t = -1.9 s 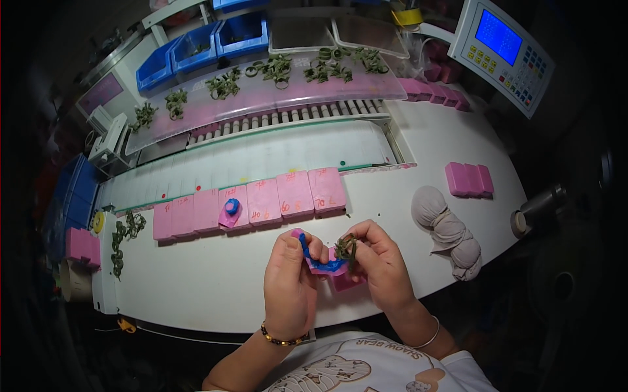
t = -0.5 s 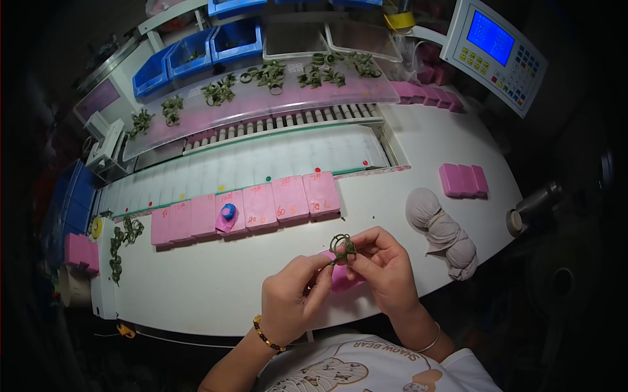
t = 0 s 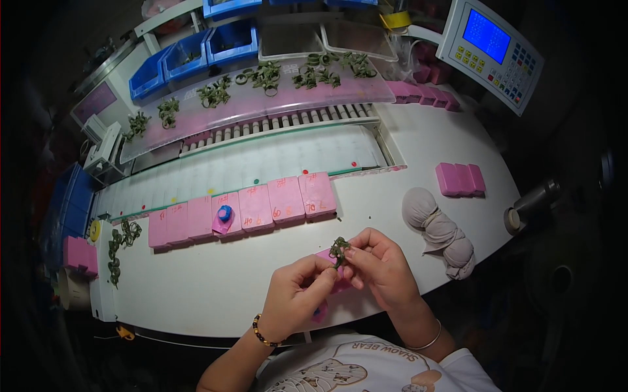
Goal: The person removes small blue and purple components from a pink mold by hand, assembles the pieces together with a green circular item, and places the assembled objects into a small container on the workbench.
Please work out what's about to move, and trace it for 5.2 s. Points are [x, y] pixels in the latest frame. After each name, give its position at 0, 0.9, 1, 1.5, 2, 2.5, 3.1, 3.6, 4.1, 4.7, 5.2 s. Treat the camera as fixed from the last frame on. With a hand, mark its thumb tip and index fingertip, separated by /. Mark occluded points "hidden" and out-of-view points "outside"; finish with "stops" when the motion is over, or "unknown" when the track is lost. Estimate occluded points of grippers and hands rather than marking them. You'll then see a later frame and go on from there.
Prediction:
green wax ring cluster: [339, 251] [338, 253] [338, 254] [345, 260] [350, 255] [332, 250] [291, 241] [118, 235] hidden hidden hidden
pink and blue ring-shaped mold insert: [319, 312] [312, 310] [311, 310] [307, 309] [307, 309] [301, 302] [255, 286] [128, 266] [116, 255] [355, 264] [332, 256]
left hand: [332, 270]/[337, 276] [327, 271]/[324, 268] [328, 271]/[327, 270] [323, 260]/[330, 275] [325, 263]/[336, 258] [317, 266]/[319, 262] [265, 257]/[265, 247] [118, 240]/[118, 242] [103, 231]/[109, 225] [349, 271]/[351, 247] [305, 247]/[304, 234]
right hand: [348, 249]/[346, 247] [345, 253]/[344, 248] [345, 257]/[344, 250] [354, 257]/[352, 248] [358, 250]/[356, 241] [363, 238]/[361, 227] [364, 249]/[363, 241] [376, 243]/[376, 240] [377, 246]/[377, 242] [364, 263]/[370, 257] [355, 261]/[359, 250]

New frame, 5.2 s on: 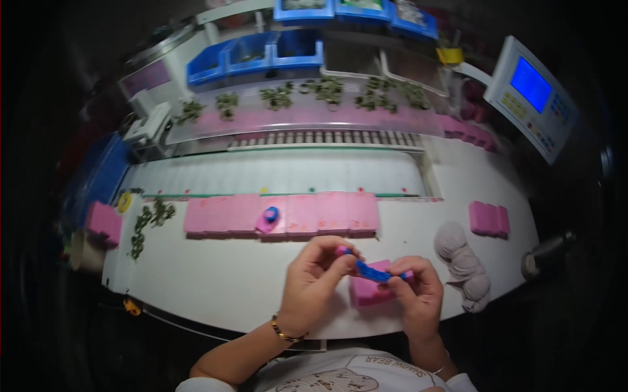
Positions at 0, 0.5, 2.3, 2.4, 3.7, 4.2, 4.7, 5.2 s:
pink and blue ring-shaped mold insert: [371, 271] [396, 252] [416, 241] [415, 240] [412, 241] [408, 251] [404, 247] [409, 245]
grey knotted cloth pouch: [463, 265] [463, 265] [463, 265] [463, 265] [456, 252] [452, 238] [451, 236] [450, 242]
left hand: [349, 259]/[350, 247] [385, 231]/[387, 219] [412, 279]/[427, 210] [413, 279]/[427, 209] [411, 274]/[420, 205] [408, 273]/[420, 207] [409, 270]/[415, 205] [408, 252]/[413, 220]
right hand: [389, 280]/[395, 270] [405, 270]/[412, 262] [419, 272]/[416, 264] [419, 271]/[416, 264] [445, 256]/[448, 227] [444, 252]/[436, 224] [441, 254]/[429, 226] [454, 254]/[443, 222]

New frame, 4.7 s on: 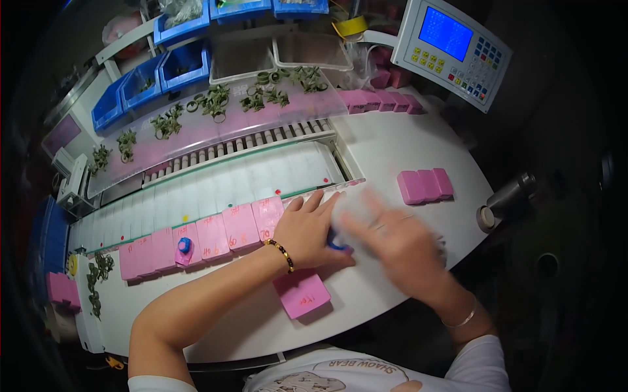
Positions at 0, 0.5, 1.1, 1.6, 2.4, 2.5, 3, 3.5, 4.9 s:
pink mold insert with blue knob: [185, 249] [185, 249] [225, 245] [390, 218] [390, 211] [391, 212] [378, 207] [379, 229] [323, 306]
grey knotted cloth pouch: [381, 221] [385, 225] [400, 246] stops
left hand: [349, 263]/[339, 194] [339, 248]/[336, 212] [231, 256]/[224, 238] [288, 287]/[288, 269] [264, 296]/[264, 286] [263, 298]/[265, 289] [268, 301]/[269, 292] [272, 320]/[312, 287] [273, 305]/[300, 270]
right hand: [374, 242]/[350, 217] [395, 235]/[372, 205] [318, 266]/[313, 236] [372, 222]/[380, 209] [388, 213]/[390, 208] [391, 211]/[393, 207] [371, 193]/[380, 194] [384, 230]/[380, 218] [328, 309]/[332, 276]

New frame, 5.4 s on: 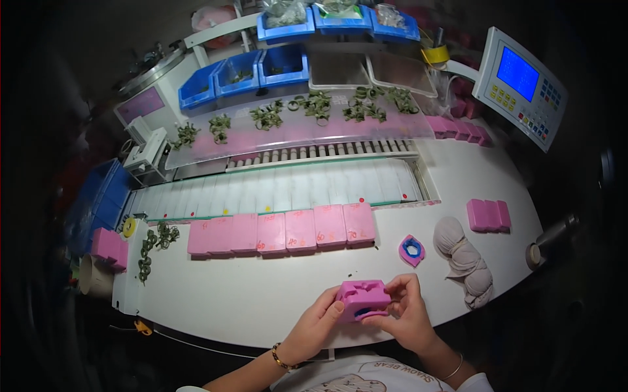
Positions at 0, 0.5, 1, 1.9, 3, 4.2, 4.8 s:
pink square mold: [363, 299] [350, 295] [351, 294] [346, 282] [351, 288] [368, 324] [384, 333]
pink mold insert with blue knob: [370, 314] [353, 310] hidden hidden hidden hidden hidden
left hand: [344, 305]/[345, 282] [338, 313]/[340, 287] [347, 310]/[342, 287] [346, 293]/[341, 271] [355, 321]/[345, 267] [349, 320]/[371, 294] [371, 332]/[386, 313]
right hand: [363, 321]/[388, 287] [351, 318]/[354, 283] [351, 315]/[351, 284] [345, 300]/[351, 271] [362, 287]/[356, 275] [369, 327]/[372, 298] [383, 328]/[391, 314]

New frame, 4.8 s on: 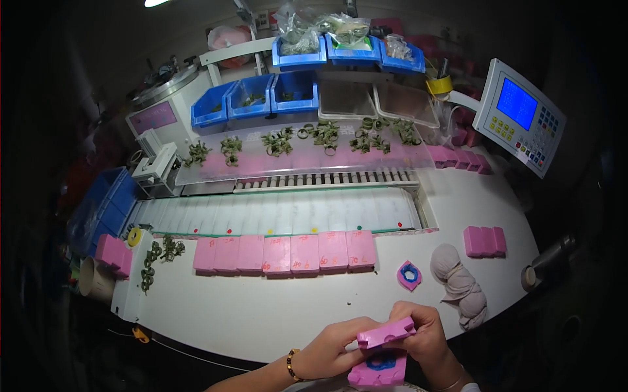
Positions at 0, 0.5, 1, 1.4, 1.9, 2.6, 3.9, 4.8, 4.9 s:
pink and blue ring-shaped mold insert: [409, 275] [409, 275] [409, 275] [409, 275] [409, 275] [400, 293] [369, 312] stops
pink square mold: [382, 351] [376, 335] [373, 322] [350, 316] [326, 308] [349, 317] [367, 327] stops
pink mold insert with blue knob: hidden hidden hidden [350, 300] [324, 294] [349, 303] hidden hidden hidden
left hand: [369, 350]/[384, 332] [365, 332]/[370, 312] [355, 316]/[359, 306] [330, 285]/[346, 286] [309, 279]/[322, 279] [341, 288]/[347, 287] [364, 314]/[365, 299] [365, 322]/[360, 292] [364, 320]/[358, 289]
right hand: [381, 346]/[389, 333] [373, 319]/[383, 310] [399, 320]/[396, 284] [362, 360]/[351, 351] [397, 305]/[408, 282] [400, 299]/[406, 283] [366, 313]/[394, 288] [374, 313]/[379, 296] [374, 318]/[378, 296]

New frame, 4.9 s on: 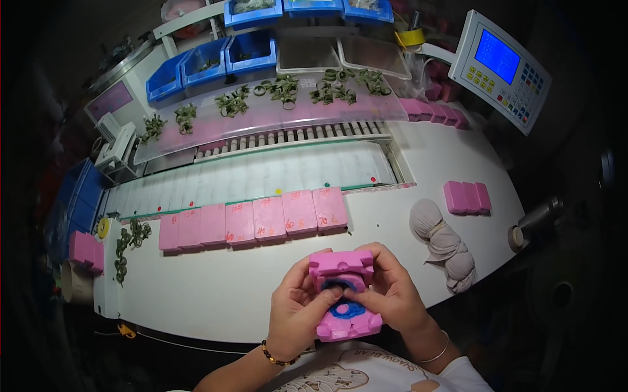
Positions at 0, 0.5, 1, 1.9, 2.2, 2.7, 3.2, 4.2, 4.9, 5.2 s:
pink and blue ring-shaped mold insert: [341, 285] [348, 288] [344, 302] [326, 290] [322, 285] [314, 277] [357, 262] [324, 285] [328, 287] hidden
pink square mold: [344, 296] [355, 297] [345, 300] [325, 299] [316, 299] [311, 293] [315, 287] [323, 290] [331, 296] [338, 301]
left hand: [339, 289]/[329, 254] [344, 303]/[337, 268] [339, 291]/[335, 268] [313, 264]/[318, 267] [290, 261]/[306, 272] [281, 257]/[295, 261] [289, 253]/[296, 254] [296, 256]/[302, 255] [298, 268]/[310, 263] [310, 280]/[319, 268]
right hand: [350, 286]/[352, 261] [349, 276]/[351, 266] [342, 288]/[344, 278] [326, 295]/[347, 248] [319, 301]/[305, 280] [332, 294]/[330, 267] [374, 256]/[377, 249] [337, 292]/[340, 271] [328, 293]/[338, 271] [330, 293]/[344, 275]

